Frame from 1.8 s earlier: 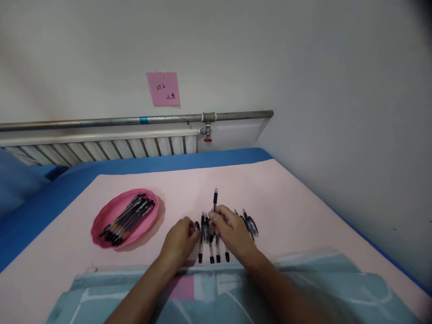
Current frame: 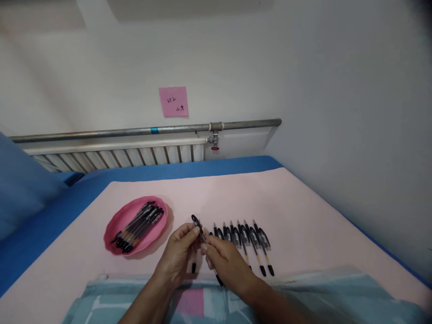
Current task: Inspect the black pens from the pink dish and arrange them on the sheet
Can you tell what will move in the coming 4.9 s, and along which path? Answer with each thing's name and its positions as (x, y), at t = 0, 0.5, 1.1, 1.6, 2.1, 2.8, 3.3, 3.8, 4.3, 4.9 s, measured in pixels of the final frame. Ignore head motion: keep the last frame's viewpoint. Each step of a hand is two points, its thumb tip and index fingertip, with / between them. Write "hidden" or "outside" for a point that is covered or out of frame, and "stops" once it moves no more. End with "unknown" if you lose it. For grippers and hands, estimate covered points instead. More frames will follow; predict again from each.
black gel pen: (208, 251) (177, 221) (133, 224) hidden hidden hidden hidden hidden hidden hidden
black gel pen: (195, 254) (195, 254) (195, 254) (194, 246) (214, 238) (223, 233) (206, 254) (205, 256) (209, 253) (200, 244)
black and clear pen cap: (197, 223) (169, 204) (145, 208) hidden hidden hidden hidden hidden hidden hidden
black and clear pen cap: (213, 243) (213, 243) (213, 243) (213, 243) (208, 238) (203, 233) (184, 218) (185, 219) (197, 224) (186, 220)
left hand: (201, 226)/(202, 232) (174, 213)/(174, 210) (141, 213)/(140, 207) (195, 242)/(193, 245) (214, 238)/(214, 239) (201, 237)/(200, 237) (183, 217)/(185, 216) (186, 218)/(186, 218) (200, 225)/(199, 228) (189, 218)/(190, 220)
right hand: (204, 244)/(209, 258) (206, 235)/(205, 247) (215, 229)/(213, 239) (218, 227)/(215, 233) (214, 229)/(216, 242) (220, 223)/(223, 238) (202, 250)/(208, 262) (202, 250)/(208, 263) (202, 241)/(206, 253) (203, 235)/(206, 249)

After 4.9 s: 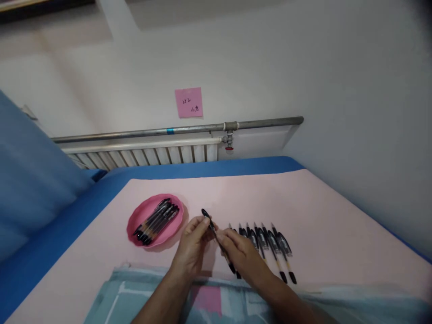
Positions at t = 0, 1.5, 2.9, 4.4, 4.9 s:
black gel pen: hidden (227, 240) (226, 249) (229, 247) (149, 216)
black and clear pen cap: (238, 236) (238, 236) (205, 211) (219, 220) (160, 199)
left hand: (206, 217)/(206, 219) (226, 242)/(224, 247) (204, 212)/(206, 210) (221, 219)/(220, 224) (160, 200)/(161, 197)
right hand: (219, 234)/(222, 248) (243, 223)/(240, 230) (222, 243)/(226, 257) (222, 238)/(225, 251) (237, 225)/(233, 235)

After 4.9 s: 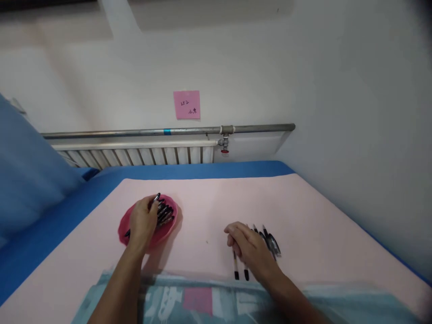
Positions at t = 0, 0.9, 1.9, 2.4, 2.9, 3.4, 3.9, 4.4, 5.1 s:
black gel pen: (236, 261) (231, 248) (250, 228) (220, 251) (221, 252) (225, 251) (227, 253) (186, 216) hidden
black and clear pen cap: (239, 239) (239, 239) (224, 236) (201, 214) (202, 213) (212, 219) (218, 223) (180, 197) hidden
left hand: (156, 201)/(156, 197) (230, 250)/(228, 253) (226, 238)/(226, 236) (201, 214)/(200, 214) (203, 214)/(203, 214) (214, 221)/(213, 223) (221, 226)/(218, 232) (185, 202)/(185, 203) (188, 214)/(188, 209)
right hand: (231, 226)/(227, 236) (243, 223)/(240, 229) (242, 219)/(245, 233) (214, 247)/(220, 263) (214, 248)/(220, 263) (216, 245)/(219, 259) (217, 243)/(219, 255) (223, 230)/(221, 242) (252, 227)/(250, 232)

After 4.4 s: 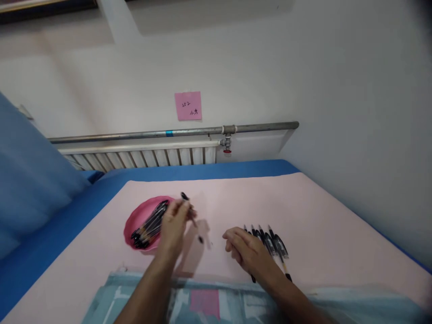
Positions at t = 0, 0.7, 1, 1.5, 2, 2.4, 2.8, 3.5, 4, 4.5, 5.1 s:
black gel pen: (250, 238) (250, 238) (250, 238) (250, 238) (250, 238) (233, 252) (227, 253) (231, 249) (233, 250) (230, 247) (144, 220)
black and clear pen cap: (254, 241) (254, 241) (249, 241) (241, 241) (220, 230) (206, 222) (202, 220) (213, 227) (218, 228) (218, 228) (152, 201)
left hand: (191, 203)/(191, 205) (194, 215)/(194, 210) (214, 231)/(216, 228) (221, 236)/(222, 234) (226, 229)/(223, 235) (206, 219)/(209, 220) (202, 218)/(206, 217) (217, 223)/(219, 226) (223, 227)/(226, 232) (227, 228)/(228, 238) (153, 202)/(154, 198)
right hand: (230, 231)/(228, 244) (259, 228)/(257, 234) (255, 238)/(251, 241) (247, 248)/(242, 244) (230, 239)/(227, 242) (230, 247)/(224, 240) (229, 252)/(219, 248) (226, 243)/(225, 243) (230, 246)/(228, 248) (228, 245)/(228, 247) (237, 233)/(235, 234)

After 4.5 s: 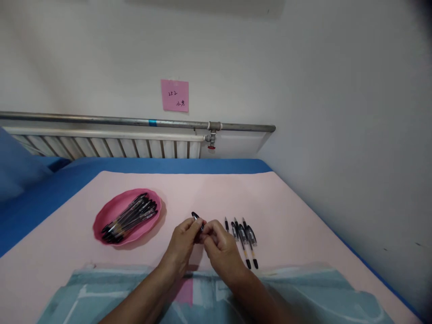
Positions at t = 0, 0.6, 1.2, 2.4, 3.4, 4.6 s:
black gel pen: (207, 237) (119, 212) hidden hidden hidden hidden
black gel pen: (227, 227) (227, 227) (227, 227) (197, 242) (208, 247) (203, 242)
black and clear pen cap: (197, 220) (130, 193) hidden hidden hidden hidden
black and clear pen cap: (235, 230) hidden hidden (236, 227) (229, 215) (218, 222)
left hand: (206, 219)/(206, 229) (131, 193)/(132, 190) (149, 201)/(146, 199) (201, 221)/(203, 228) (218, 237)/(219, 244) (215, 236)/(212, 247)
right hand: (205, 236)/(205, 237) (215, 224)/(213, 225) (239, 226)/(235, 229) (239, 227)/(238, 229) (231, 214)/(231, 213) (215, 221)/(218, 230)

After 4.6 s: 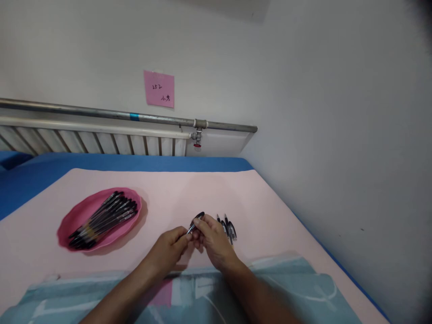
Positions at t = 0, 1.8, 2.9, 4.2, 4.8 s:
black gel pen: (219, 221) (221, 239) (173, 251) (181, 251) (183, 246)
black and clear pen cap: (225, 228) hidden (221, 224) (203, 222) (199, 224)
right hand: (195, 218)/(198, 227) (224, 234)/(221, 234) (225, 227)/(223, 226) (204, 220)/(202, 218) (197, 221)/(196, 226)

